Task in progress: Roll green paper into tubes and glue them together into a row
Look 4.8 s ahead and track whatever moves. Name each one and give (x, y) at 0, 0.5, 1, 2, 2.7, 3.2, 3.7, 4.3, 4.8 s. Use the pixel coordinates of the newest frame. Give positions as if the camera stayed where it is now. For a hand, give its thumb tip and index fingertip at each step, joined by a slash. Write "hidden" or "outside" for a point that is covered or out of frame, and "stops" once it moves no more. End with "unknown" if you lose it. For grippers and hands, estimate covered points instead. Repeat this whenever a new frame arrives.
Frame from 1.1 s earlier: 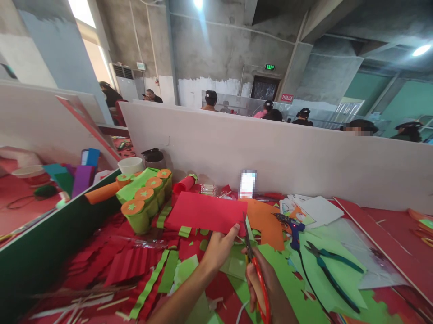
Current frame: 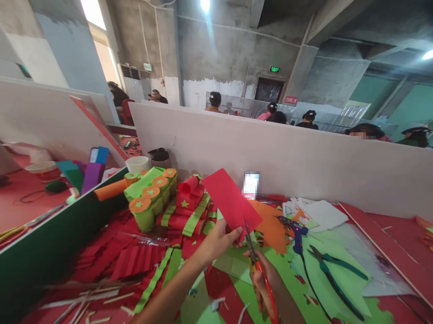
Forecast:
red paper sheet: (231, 202) (231, 201) (236, 204) (247, 208) (257, 211) (258, 214) (259, 218) (266, 220) (253, 237)
left hand: (247, 227)/(243, 237) (247, 228)/(242, 236) (247, 235)/(241, 239) (246, 233)/(243, 225) (243, 227)/(243, 217) (241, 229)/(242, 218) (239, 233)/(240, 226) (241, 231)/(243, 215) (241, 237)/(241, 220)
right hand: (254, 269)/(245, 254) (250, 266)/(244, 254) (252, 270)/(244, 255) (250, 268)/(245, 260) (254, 269)/(245, 258) (254, 269)/(245, 262) (251, 272)/(243, 265) (252, 268)/(245, 258) (249, 273)/(245, 264)

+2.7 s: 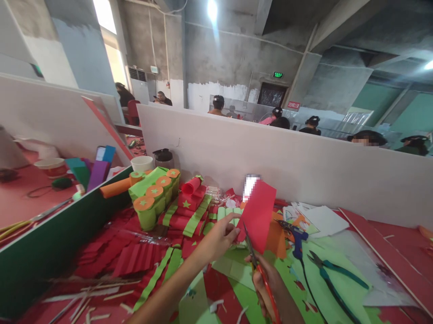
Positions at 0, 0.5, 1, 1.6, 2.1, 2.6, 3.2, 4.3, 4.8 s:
red paper sheet: (258, 214) (259, 217) (259, 221) (266, 223) (254, 240) (253, 239) (256, 242) (254, 246) (254, 246)
left hand: (244, 230)/(244, 220) (241, 231)/(243, 220) (239, 235)/(240, 228) (242, 234)/(244, 218) (241, 239)/(242, 222) (241, 233)/(241, 221) (242, 239)/(238, 227) (240, 244)/(235, 228) (238, 246)/(235, 229)
right hand: (254, 271)/(245, 261) (254, 272)/(245, 265) (251, 274)/(243, 268) (251, 270)/(244, 261) (249, 275)/(244, 267) (252, 270)/(244, 264) (249, 275)/(244, 269) (253, 282)/(242, 271) (246, 278)/(243, 270)

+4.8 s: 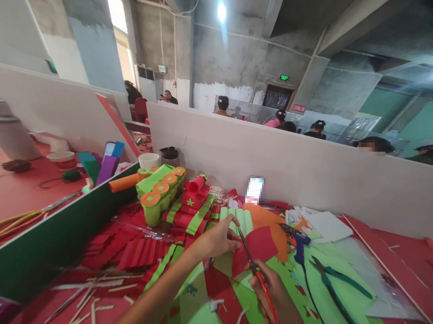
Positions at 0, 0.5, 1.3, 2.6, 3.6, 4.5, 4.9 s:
red paper sheet: (256, 248) (265, 246) stops
scissors with red and yellow handles: (253, 265) (263, 260) (253, 225) (229, 233) (228, 231) stops
small red paper circle: hidden (243, 261) (234, 219) (218, 207) (219, 206) (219, 210) (219, 210)
left hand: (241, 247)/(238, 229) (244, 275)/(246, 259) (240, 221)/(234, 225) (221, 206)/(219, 210) (223, 206)/(220, 212) (224, 209)/(220, 217) (224, 208)/(220, 216)
right hand: (249, 279)/(244, 271) (249, 268)/(252, 256) (240, 220)/(248, 216) (225, 231)/(219, 232) (224, 230)/(220, 233) (227, 233)/(226, 236) (227, 236)/(226, 238)

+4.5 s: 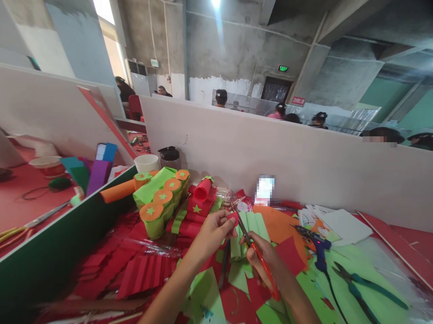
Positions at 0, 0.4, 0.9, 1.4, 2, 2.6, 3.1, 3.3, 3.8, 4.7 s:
small red paper circle: (233, 219) (233, 219) (234, 219) (233, 220) (231, 224) (231, 220) (230, 221) (230, 221) (229, 227) hidden
left hand: (240, 218)/(234, 226) (239, 217)/(234, 225) (238, 216)/(232, 225) (239, 217)/(233, 226) (238, 223)/(232, 231) (239, 217)/(233, 227) (238, 220)/(232, 229) (237, 220)/(232, 230) (234, 227)/(230, 234) (228, 254)/(236, 259)

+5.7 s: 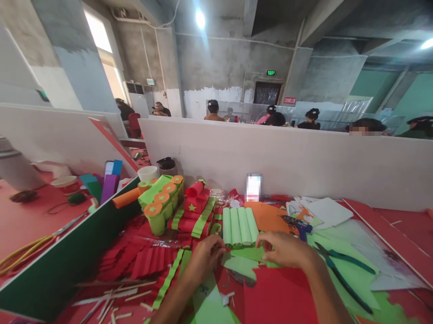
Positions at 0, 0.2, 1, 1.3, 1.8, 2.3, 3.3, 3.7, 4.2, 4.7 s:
small red paper circle: hidden hidden (231, 228) (239, 234) (241, 234) (243, 236) (244, 236) (236, 223) hidden hidden
row of light green paper tubes: (239, 226) (239, 226) (255, 231) (258, 240) (259, 242) (259, 244) (260, 244) (259, 233) (234, 220) (239, 222)
left hand: (225, 249)/(223, 253) (226, 246)/(225, 249) (232, 224)/(229, 224) (241, 230)/(237, 228) (244, 231)/(240, 229) (242, 229)/(241, 227) (251, 234)/(246, 235) (241, 223)/(238, 226) (251, 295)/(254, 295) (243, 296)/(248, 295)
right hand: (267, 256)/(257, 248) (252, 244)/(244, 223) (264, 218)/(259, 224) (267, 224)/(265, 232) (268, 227)/(267, 235) (270, 228)/(268, 237) (270, 228)/(269, 237) (274, 218)/(273, 227) (243, 235)/(241, 235) (263, 254)/(256, 249)

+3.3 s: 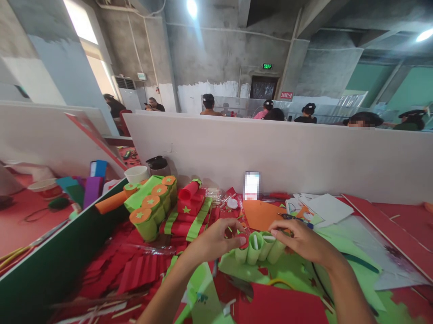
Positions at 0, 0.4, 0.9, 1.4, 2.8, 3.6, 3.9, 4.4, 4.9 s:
red paper sheet: (288, 304) (288, 304) (288, 304) (288, 304) outside (251, 316) (251, 311) (238, 292) (243, 281)
scissors with red and yellow handles: (256, 288) (256, 288) (256, 288) (256, 288) hidden (290, 291) (309, 280) (303, 286) (303, 286)
small red paper circle: (242, 241) (233, 228) hidden hidden hidden hidden hidden hidden hidden
row of light green paper tubes: (260, 248) (259, 236) (232, 221) (237, 223) stops
left hand: (250, 239)/(244, 239) (239, 229)/(236, 230) (251, 304)/(254, 304) (243, 306)/(248, 304) (203, 268)/(210, 260) (209, 320)/(223, 310) (208, 314)/(219, 313) (228, 272)/(229, 262) (206, 259)/(211, 252)
right hand: (271, 231)/(270, 241) (274, 221)/(274, 230) (241, 238)/(239, 238) (263, 259)/(255, 253) (242, 285)/(242, 279) (269, 259)/(260, 258) (264, 269)/(257, 258) (234, 268)/(232, 266) (237, 264)/(236, 265)

